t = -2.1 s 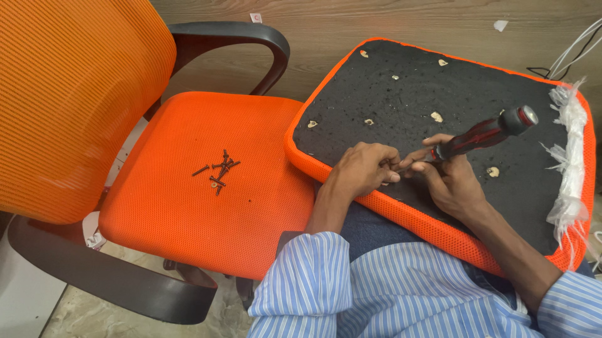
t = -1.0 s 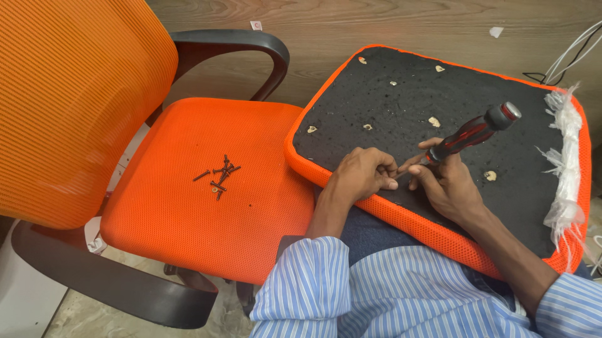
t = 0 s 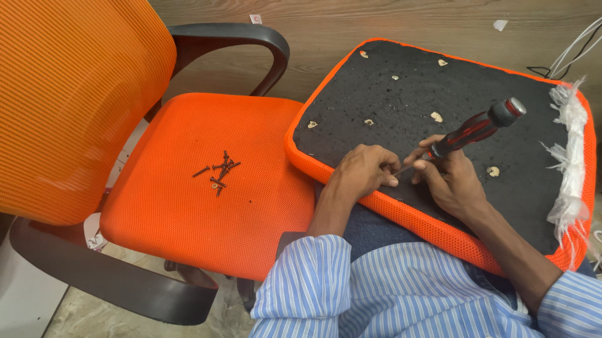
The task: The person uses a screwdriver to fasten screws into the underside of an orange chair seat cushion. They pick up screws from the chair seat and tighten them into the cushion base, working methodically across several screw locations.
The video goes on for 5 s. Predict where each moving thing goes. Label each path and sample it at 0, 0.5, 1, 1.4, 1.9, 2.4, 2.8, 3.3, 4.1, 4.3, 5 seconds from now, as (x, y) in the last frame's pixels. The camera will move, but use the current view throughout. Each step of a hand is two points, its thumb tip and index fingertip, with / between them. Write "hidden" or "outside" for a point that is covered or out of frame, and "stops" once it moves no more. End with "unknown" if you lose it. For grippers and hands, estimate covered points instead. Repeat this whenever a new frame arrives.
right hand: (418, 161)/(422, 145) (441, 158)/(419, 139) (432, 158)/(420, 146) (434, 155)/(420, 144) (437, 152)/(422, 143) (437, 152)/(422, 141) (438, 151)/(422, 141) (439, 150)/(422, 141) (439, 147)/(422, 141) (440, 145)/(423, 141) (451, 141)/(433, 151)

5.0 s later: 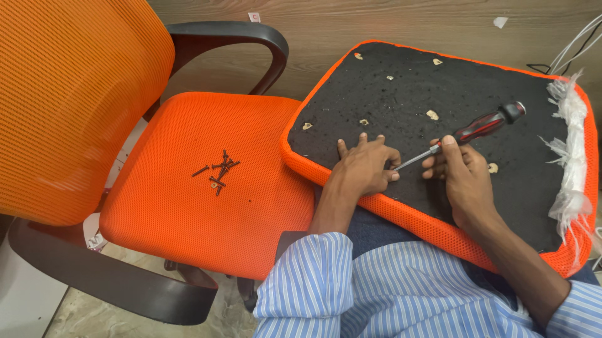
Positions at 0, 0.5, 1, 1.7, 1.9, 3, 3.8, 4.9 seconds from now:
red and black screwdriver: (461, 136) (457, 135) (460, 137) (470, 135) (468, 134) (477, 133) (480, 138) (478, 140)
orange seat cushion with black underside: (442, 146) (436, 143) (430, 146) stops
left hand: (395, 179)/(397, 172) (390, 183)/(389, 182) (402, 186)/(396, 181) (411, 190)/(403, 188) (412, 189)/(405, 186) (414, 191)/(411, 180) stops
right hand: (449, 140)/(432, 151) (445, 141)/(427, 152) (456, 140)/(435, 153) (464, 139)/(444, 149) (463, 137)/(444, 150) (469, 135)/(445, 135) (475, 139)/(451, 139) (470, 143)/(449, 146)

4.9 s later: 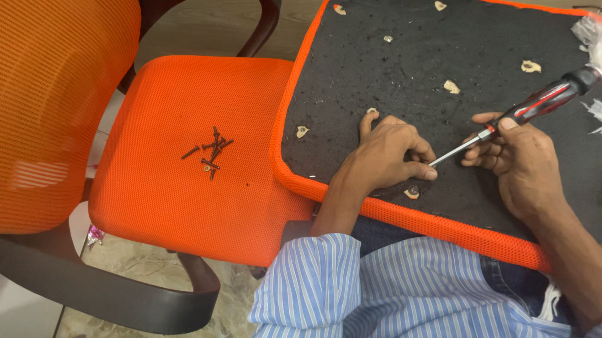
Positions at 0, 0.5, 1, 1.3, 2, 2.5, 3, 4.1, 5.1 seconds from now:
red and black screwdriver: (517, 116) (518, 115) (523, 113) (521, 118) (447, 117) (433, 121) (396, 105) (223, 134) (220, 141)
orange seat cushion with black underside: (455, 116) (455, 116) (455, 116) (455, 116) (455, 116) (455, 116) (455, 116) (399, 125) (393, 129)
left hand: (434, 175)/(432, 166) (434, 178)/(433, 166) (432, 169)/(432, 164) (428, 150)/(427, 150) (390, 105)/(383, 98) (393, 137)/(387, 139) (363, 137)/(356, 136) (236, 169)/(243, 173) (230, 162)/(217, 155)
right hand: (507, 120)/(478, 123) (507, 120)/(478, 122) (509, 118)/(480, 123) (511, 118)/(502, 106) (487, 129)/(491, 115) (470, 134)/(488, 96) (408, 142)/(415, 121) (267, 187)/(245, 166) (262, 188)/(243, 174)

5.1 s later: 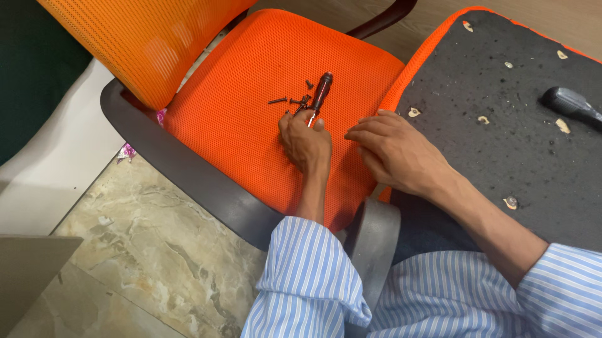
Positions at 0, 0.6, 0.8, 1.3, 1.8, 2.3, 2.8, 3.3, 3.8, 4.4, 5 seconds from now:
large black screwdriver: (583, 110) (583, 110) (583, 110) (568, 129) outside outside outside outside outside (591, 143) outside
orange seat cushion with black underside: (527, 141) (560, 157) stops
left hand: (319, 124)/(309, 114) (495, 102)/(499, 100) (493, 120)/(502, 108) (499, 147)/(510, 128) (495, 193)/(514, 169) (499, 196)/(514, 183) (502, 197)/(514, 189) (502, 200)/(511, 192) stops
right hand: (364, 154)/(350, 135) (488, 134)/(487, 128) (569, 123)/(576, 114) (567, 140)/(597, 114) outside outside outside outside outside (575, 165)/(583, 131) outside

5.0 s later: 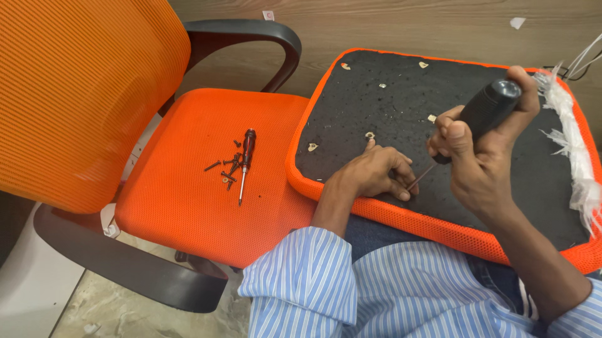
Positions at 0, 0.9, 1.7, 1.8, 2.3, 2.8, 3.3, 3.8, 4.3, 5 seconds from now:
large black screwdriver: (468, 127) (467, 130) (471, 139) (473, 137) (447, 134) (450, 131) (457, 128) (459, 129) (458, 129) (443, 128)
right hand: (450, 123)/(506, 82) (444, 125)/(491, 83) (445, 135)/(467, 110) (444, 133)/(462, 113) (418, 131)/(432, 119) (422, 141)/(437, 119) (440, 129)/(441, 120) (431, 124)/(438, 127) (435, 148)/(431, 127) (442, 151)/(423, 132)

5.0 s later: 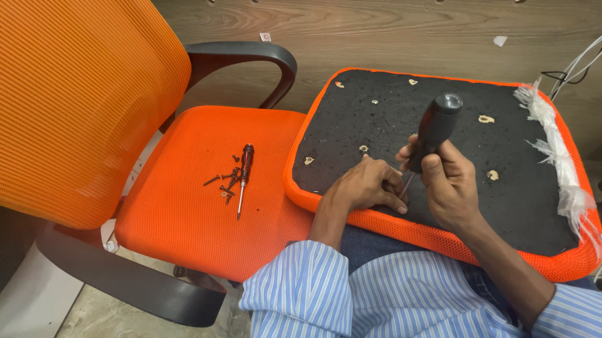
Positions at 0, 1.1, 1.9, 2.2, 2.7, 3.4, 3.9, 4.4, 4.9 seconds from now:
large black screwdriver: (429, 138) (444, 141) (448, 145) (439, 147) (450, 148) (448, 154) (444, 149) (447, 145) (454, 150)
left hand: (403, 211)/(399, 203) (412, 207)/(418, 197) (390, 175)/(407, 166) (395, 186)/(410, 173) (401, 207)/(408, 200) stops
right hand: (428, 159)/(411, 142) (427, 156)/(470, 101) (451, 145)/(478, 108) (450, 150)/(470, 112) (458, 140)/(490, 101) (424, 162)/(476, 115) (450, 147)/(479, 103) (450, 145)/(487, 103) (432, 158)/(488, 116)

